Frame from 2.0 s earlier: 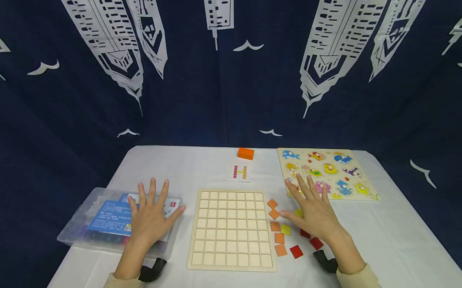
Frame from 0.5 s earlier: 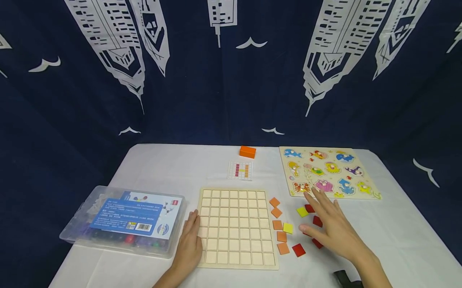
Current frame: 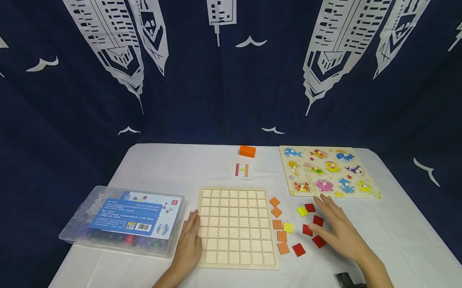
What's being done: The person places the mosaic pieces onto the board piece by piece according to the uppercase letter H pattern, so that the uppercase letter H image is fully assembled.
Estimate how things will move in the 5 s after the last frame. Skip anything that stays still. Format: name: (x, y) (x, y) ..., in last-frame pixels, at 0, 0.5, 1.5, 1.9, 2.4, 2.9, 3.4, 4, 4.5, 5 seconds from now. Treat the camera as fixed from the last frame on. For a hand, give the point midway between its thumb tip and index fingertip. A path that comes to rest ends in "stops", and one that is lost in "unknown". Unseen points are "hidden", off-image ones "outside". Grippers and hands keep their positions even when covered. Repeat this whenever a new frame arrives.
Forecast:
red square tile: (318, 221) (318, 221) (318, 221) (318, 221) (317, 221) (318, 218) (289, 197) (232, 197) (227, 198) (225, 200)
right hand: (314, 210) (315, 211) (323, 211) (322, 219) (322, 222) (324, 221) (296, 200) (240, 199) (234, 199) (231, 202)

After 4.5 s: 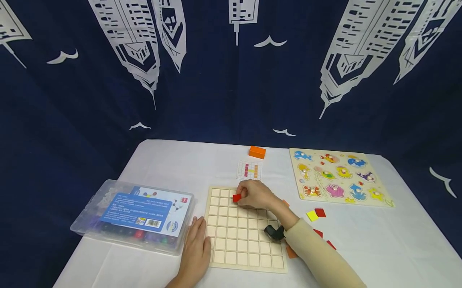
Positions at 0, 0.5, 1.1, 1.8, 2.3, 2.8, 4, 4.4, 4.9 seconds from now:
right hand: (244, 200) (241, 203) (241, 204) (309, 207) (327, 226) (329, 218) (326, 213) stops

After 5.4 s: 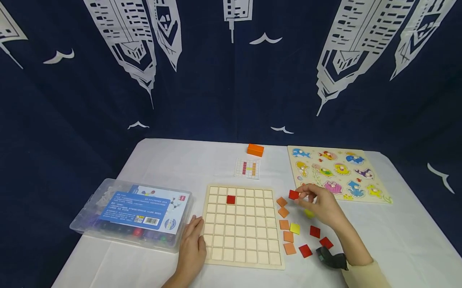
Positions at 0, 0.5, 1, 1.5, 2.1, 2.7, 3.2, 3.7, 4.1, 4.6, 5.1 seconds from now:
red square tile: (294, 194) (249, 198) (234, 203) (232, 208) stops
red square tile: (326, 243) (326, 243) (326, 243) (326, 243) (326, 243) (326, 243) (326, 243) (326, 243) (327, 244) (326, 241) (324, 233)
right hand: (301, 197) (257, 199) (240, 205) (239, 210) (240, 210) (296, 216) (333, 236) (331, 244) (331, 246) (332, 246) (330, 237)

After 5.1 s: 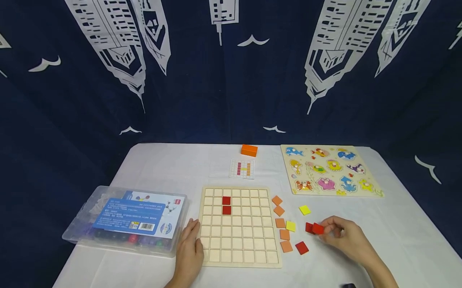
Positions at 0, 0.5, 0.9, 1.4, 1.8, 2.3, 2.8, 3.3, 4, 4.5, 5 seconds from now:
red square tile: (318, 229) (279, 209) (244, 209) (230, 215) (227, 218) stops
right hand: (324, 232) (287, 211) (252, 212) (237, 217) (236, 219) (235, 221) (257, 214) (316, 222) (316, 230) stops

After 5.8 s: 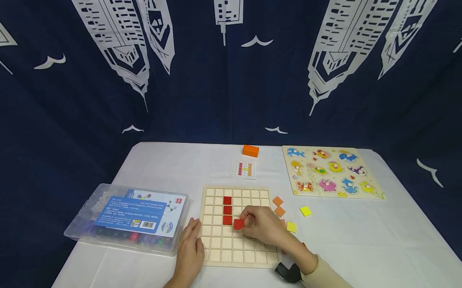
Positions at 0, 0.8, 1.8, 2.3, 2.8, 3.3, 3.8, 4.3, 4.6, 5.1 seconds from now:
red square tile: (238, 224) (227, 231) stops
red square tile: (304, 245) (304, 245) (304, 245) (304, 245) (304, 245) (302, 248) (298, 237) (240, 235) (230, 241) (227, 242)
right hand: (248, 227) (235, 232) (311, 242) (308, 246) (308, 248) (308, 249) (304, 240) (248, 239) (238, 243) (235, 244)

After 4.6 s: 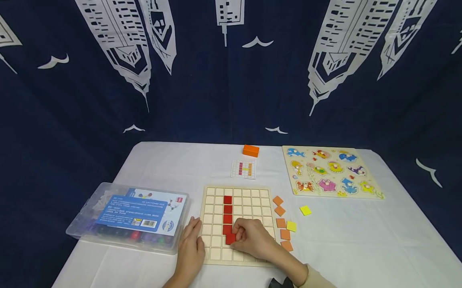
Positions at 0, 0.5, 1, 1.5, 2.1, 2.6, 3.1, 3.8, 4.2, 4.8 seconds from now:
yellow square tile: (305, 210) (305, 210) (305, 210) (305, 210) (305, 210) (305, 210) (305, 211) (304, 204) (268, 204) (239, 216)
right hand: (238, 242) (235, 243) (245, 235) (306, 207) (312, 210) (312, 211) (312, 211) (311, 208) (276, 207) (246, 219)

